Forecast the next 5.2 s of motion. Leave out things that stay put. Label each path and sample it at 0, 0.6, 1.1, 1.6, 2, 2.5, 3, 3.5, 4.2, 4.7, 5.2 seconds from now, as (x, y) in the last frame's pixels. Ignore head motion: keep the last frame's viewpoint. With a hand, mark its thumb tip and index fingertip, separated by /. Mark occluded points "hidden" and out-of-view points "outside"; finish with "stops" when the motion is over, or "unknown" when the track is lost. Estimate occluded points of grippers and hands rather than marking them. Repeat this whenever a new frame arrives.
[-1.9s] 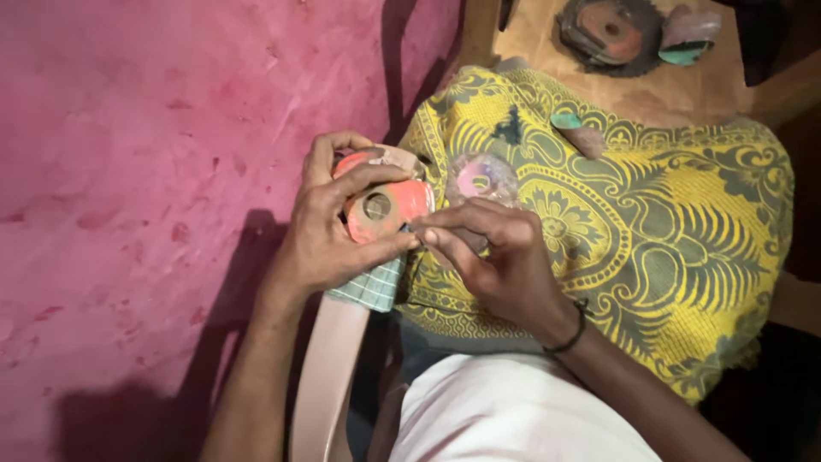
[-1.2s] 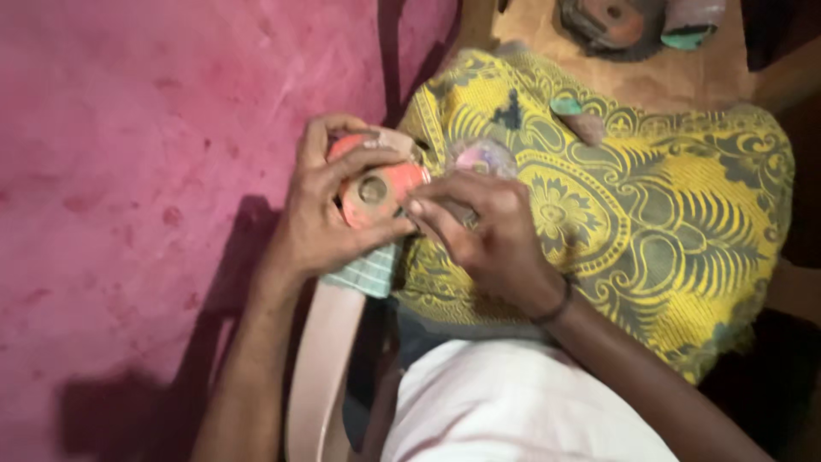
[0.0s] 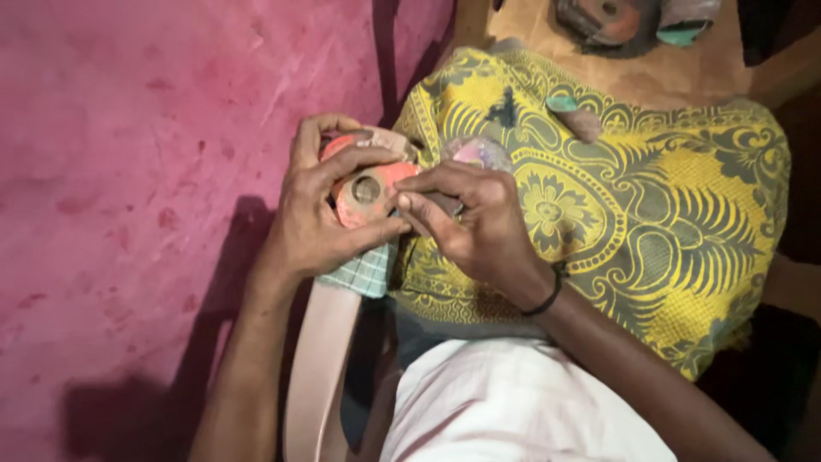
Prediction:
orange metal cutter head: (367, 189) (367, 187) (366, 187) (367, 189) (363, 191) (359, 193) (354, 188) (358, 186) (354, 184) stops
flat brown sandpaper piece: (430, 210) (432, 209) (447, 216) (447, 222) (468, 174) (441, 190) (439, 173) (437, 196) (434, 183) stops
left hand: (406, 235)/(394, 168) (408, 232)/(394, 161) (403, 226)/(390, 155) (403, 225)/(390, 152) (401, 230)/(381, 158) (399, 223)/(369, 153) (404, 221)/(370, 144) (404, 217)/(377, 142) (402, 217)/(374, 148) (402, 217)/(366, 150) (404, 219)/(372, 153)
right hand: (413, 217)/(412, 209) (411, 208)/(410, 201) (412, 200)/(410, 194) (412, 202)/(409, 193) (468, 165)/(469, 131) (435, 182)/(433, 150) (432, 166)/(423, 146) (420, 199)/(417, 189) (423, 188)/(421, 181) (415, 192)/(416, 187) (417, 198)/(420, 193)

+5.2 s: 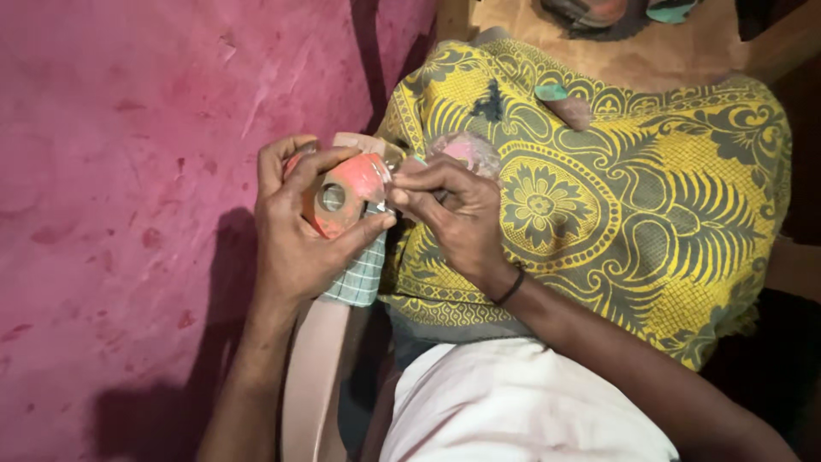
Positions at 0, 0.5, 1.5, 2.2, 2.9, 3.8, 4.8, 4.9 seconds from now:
flat brown sandpaper piece: (417, 187) (423, 188) (431, 180) (412, 204) (414, 210) (425, 196) (445, 180) (430, 186)
left hand: (392, 224)/(354, 160) (388, 220)/(346, 156) (387, 238)/(329, 159) (375, 236)/(349, 153) (382, 228)/(354, 158) (391, 227)/(364, 160) (392, 221)/(365, 147) (390, 223)/(366, 149)
right hand: (405, 202)/(407, 197) (405, 207)/(409, 196) (422, 192)/(425, 146) (399, 214)/(401, 180) (395, 202)/(386, 189) (403, 192)/(400, 178) (428, 197)/(443, 135) (421, 202)/(435, 159)

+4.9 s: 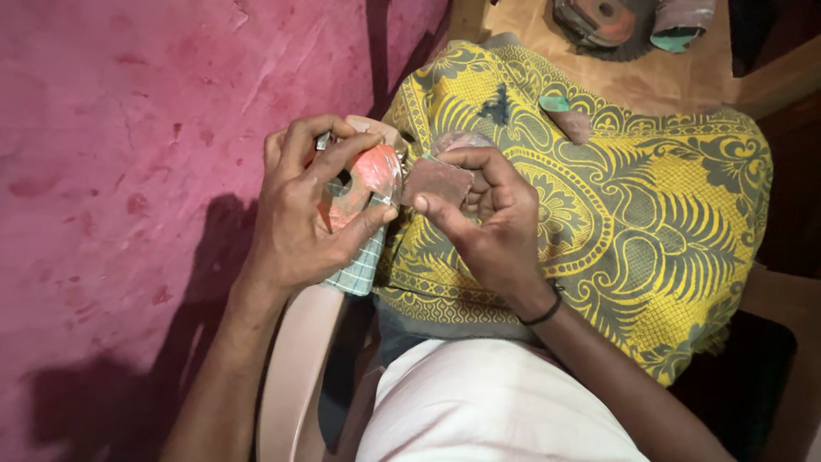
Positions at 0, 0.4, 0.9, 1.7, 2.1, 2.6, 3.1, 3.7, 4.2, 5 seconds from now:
orange metal cutter head: (351, 181) (351, 183) (352, 185) (350, 183) (349, 182) (346, 181) (348, 184) (352, 180) (349, 178) (334, 176)
flat brown sandpaper piece: (436, 186) (427, 190) (422, 203) (434, 192) (429, 190) (424, 183) (441, 184) (423, 187) (425, 180) (462, 168)
left hand: (391, 220)/(377, 141) (393, 220)/(373, 140) (389, 220)/(375, 143) (389, 220)/(374, 140) (389, 220)/(372, 139) (390, 221)/(373, 139) (391, 218)/(373, 138) (397, 220)/(373, 139) (396, 218)/(374, 138) (369, 206)/(344, 135)
right hand: (425, 201)/(444, 159) (408, 206)/(405, 196) (403, 206)/(420, 201) (413, 209)/(414, 194) (408, 205)/(416, 189) (409, 193)/(415, 191) (427, 188)/(429, 186) (410, 176)/(418, 151) (412, 176)/(423, 154) (462, 164)/(466, 149)

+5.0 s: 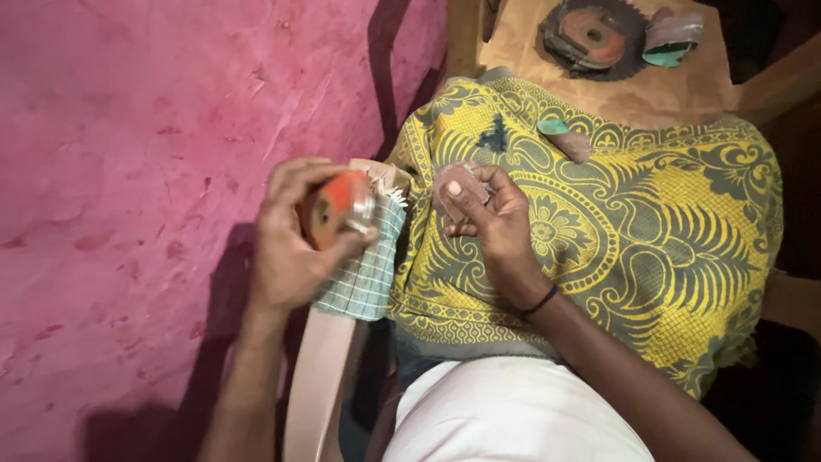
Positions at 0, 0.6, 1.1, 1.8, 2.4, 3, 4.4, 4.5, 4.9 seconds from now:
orange metal cutter head: (337, 209) (288, 180) (337, 196) (387, 195) (387, 201) (365, 186) (374, 191) (376, 189) (381, 193)
flat brown sandpaper piece: (459, 191) (427, 238) (391, 252) (441, 213) (443, 221) (474, 179) (456, 168) (455, 169) (473, 167)
left hand: (372, 234)/(343, 172) (285, 166)/(273, 119) (364, 176)/(312, 164) (420, 201)/(383, 188) (411, 205)/(393, 177) (406, 195)/(379, 168) (411, 196)/(379, 174) (414, 192)/(380, 173) (417, 200)/(374, 174)
right hand: (457, 188)/(462, 173) (412, 246)/(413, 234) (384, 266)/(396, 249) (419, 216)/(431, 212) (421, 227)/(429, 223) (464, 174)/(466, 172) (427, 158)/(431, 170) (429, 158)/(435, 173) (447, 148)/(444, 168)

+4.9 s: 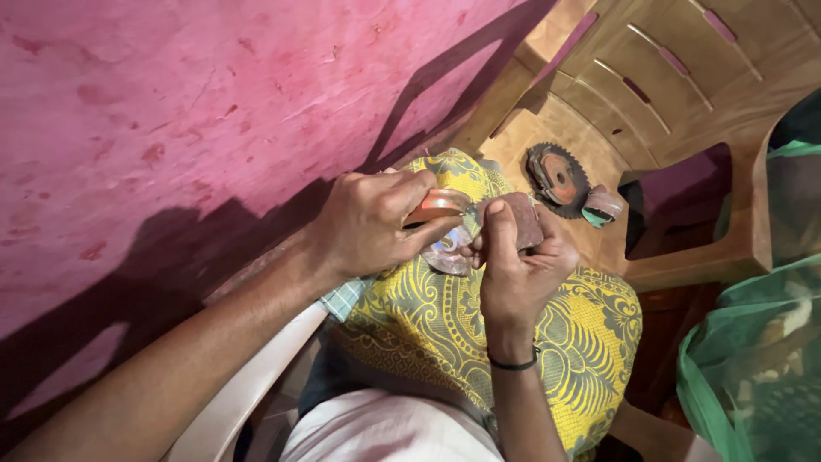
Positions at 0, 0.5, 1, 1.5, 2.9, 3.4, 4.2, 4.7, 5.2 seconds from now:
flat brown sandpaper piece: (512, 222) (506, 210) (504, 199) (498, 209) (499, 218) (497, 196) (489, 229) (492, 232) (500, 226)
right hand: (501, 199)/(486, 213) (496, 193)/(484, 204) (503, 186)/(479, 204) (492, 188)/(472, 205) (501, 187)/(479, 189) (491, 186)/(473, 207) (480, 214)/(459, 234) (486, 224)/(468, 230) (482, 213)/(478, 224)

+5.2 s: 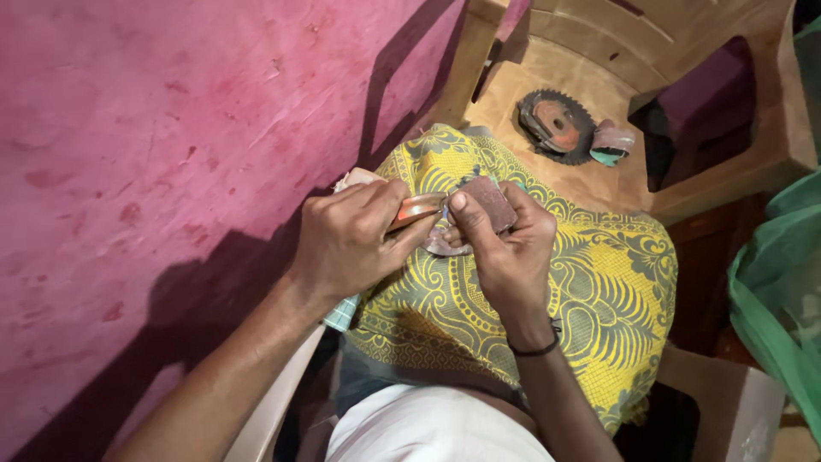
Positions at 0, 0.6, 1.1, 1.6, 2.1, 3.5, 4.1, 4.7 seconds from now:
orange metal cutter head: (410, 210) (406, 208) (367, 214) (329, 217) (336, 206) (371, 219) (383, 225) (337, 218)
flat brown sandpaper piece: (482, 207) (480, 206) (481, 226) (449, 237) (411, 267) (422, 262) (432, 261) (436, 271)
left hand: (432, 217)/(403, 197) (426, 216)/(398, 209) (394, 198)/(383, 177) (332, 169)/(341, 178) (308, 155)/(326, 164) (310, 168)/(356, 163) (328, 175)/(369, 177) (285, 139)/(314, 161)
right hand: (459, 198)/(461, 210) (456, 196)/(460, 213) (475, 215)/(466, 215) (443, 227)/(437, 205) (377, 279)/(383, 264) (427, 236)/(406, 251) (422, 240)/(404, 234) (400, 281)/(408, 246)

